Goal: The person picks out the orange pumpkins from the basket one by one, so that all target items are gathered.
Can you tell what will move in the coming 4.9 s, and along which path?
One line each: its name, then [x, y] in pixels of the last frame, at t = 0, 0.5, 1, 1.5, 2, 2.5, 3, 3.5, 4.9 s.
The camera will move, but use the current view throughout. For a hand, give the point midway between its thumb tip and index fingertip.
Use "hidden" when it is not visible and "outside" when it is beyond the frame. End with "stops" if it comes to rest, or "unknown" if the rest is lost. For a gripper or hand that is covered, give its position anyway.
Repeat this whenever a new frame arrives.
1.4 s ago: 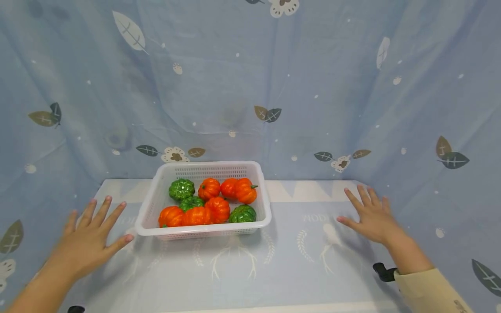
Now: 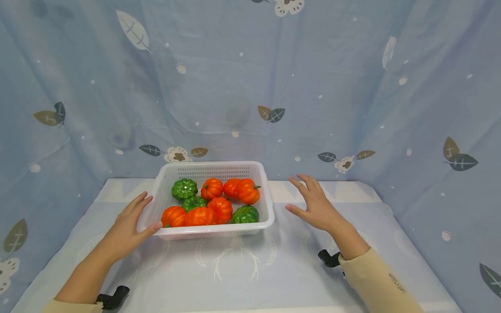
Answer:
orange pumpkin: [248, 191] [248, 191] [248, 191] [248, 191] [248, 191] [249, 186] [276, 180] [294, 188] [286, 194]
right hand: [286, 193] [262, 188] [247, 188] [243, 188] [243, 190] [244, 186] [269, 180] [287, 187] [279, 193]

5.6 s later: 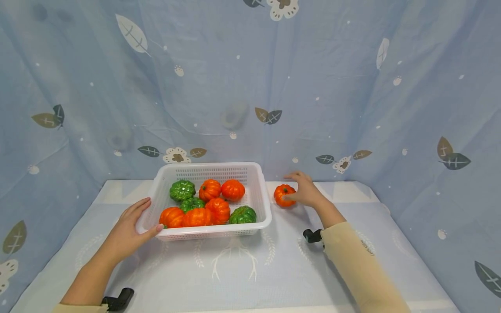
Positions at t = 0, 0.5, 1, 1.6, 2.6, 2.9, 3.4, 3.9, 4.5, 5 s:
orange pumpkin: [218, 210] [218, 210] [218, 210] [218, 210] [217, 209] [223, 196] [263, 180] [300, 183] [315, 188] [314, 190]
right hand: [280, 188] [268, 184] [231, 197] [215, 204] [214, 202] [223, 189] [263, 177] [300, 180] [313, 184] [312, 187]

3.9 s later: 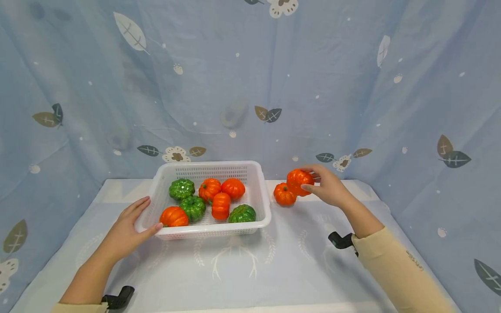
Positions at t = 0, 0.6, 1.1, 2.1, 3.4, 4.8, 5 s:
orange pumpkin: [300, 182] [315, 186] [314, 188] [312, 196] stops
right hand: [299, 179] [313, 183] [312, 185] [312, 192] [310, 192] [236, 193] [228, 195]

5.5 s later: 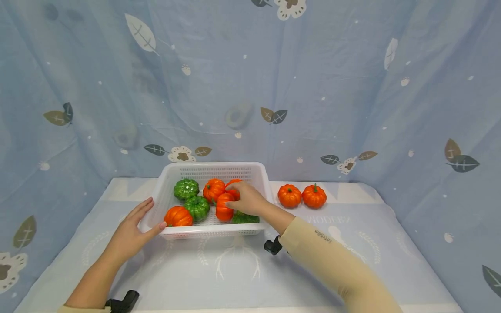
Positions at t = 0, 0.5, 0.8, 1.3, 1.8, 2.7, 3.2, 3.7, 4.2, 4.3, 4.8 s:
orange pumpkin: [225, 207] [225, 207] [225, 207] [226, 206] [232, 200] [284, 183] [329, 179] [340, 189] [340, 193] [340, 194] [337, 196]
right hand: [223, 198] [219, 201] [219, 203] [221, 200] [228, 195] [288, 179] [335, 176] [344, 186] [345, 192] [345, 193] [343, 198]

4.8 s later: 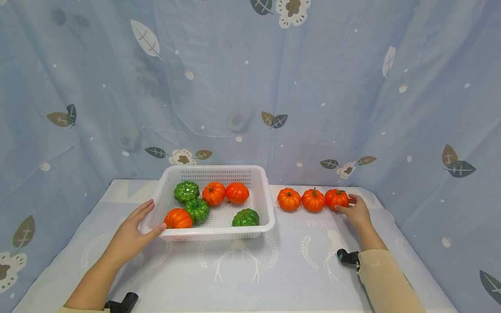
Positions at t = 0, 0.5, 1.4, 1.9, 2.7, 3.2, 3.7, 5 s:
orange pumpkin: [237, 193] [237, 193] [237, 193] [237, 193] [237, 193] [237, 193] [237, 193] [240, 182]
right hand: [342, 202] [342, 205] [337, 189] [300, 180] [245, 175] [232, 181] [230, 188] [233, 179]

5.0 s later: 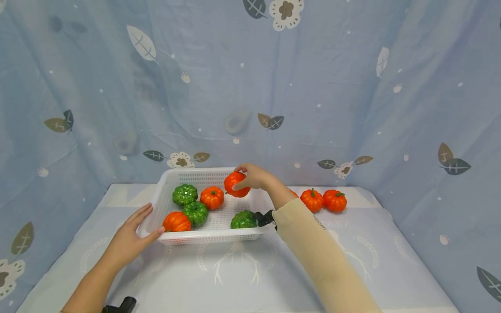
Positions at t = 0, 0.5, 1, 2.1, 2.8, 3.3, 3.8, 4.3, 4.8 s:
orange pumpkin: [237, 184] [252, 184] [275, 189] [296, 218] [296, 223] [299, 229] [296, 224] stops
right hand: [231, 181] [246, 179] [270, 184] [295, 216] [298, 222] [300, 225] [298, 223] stops

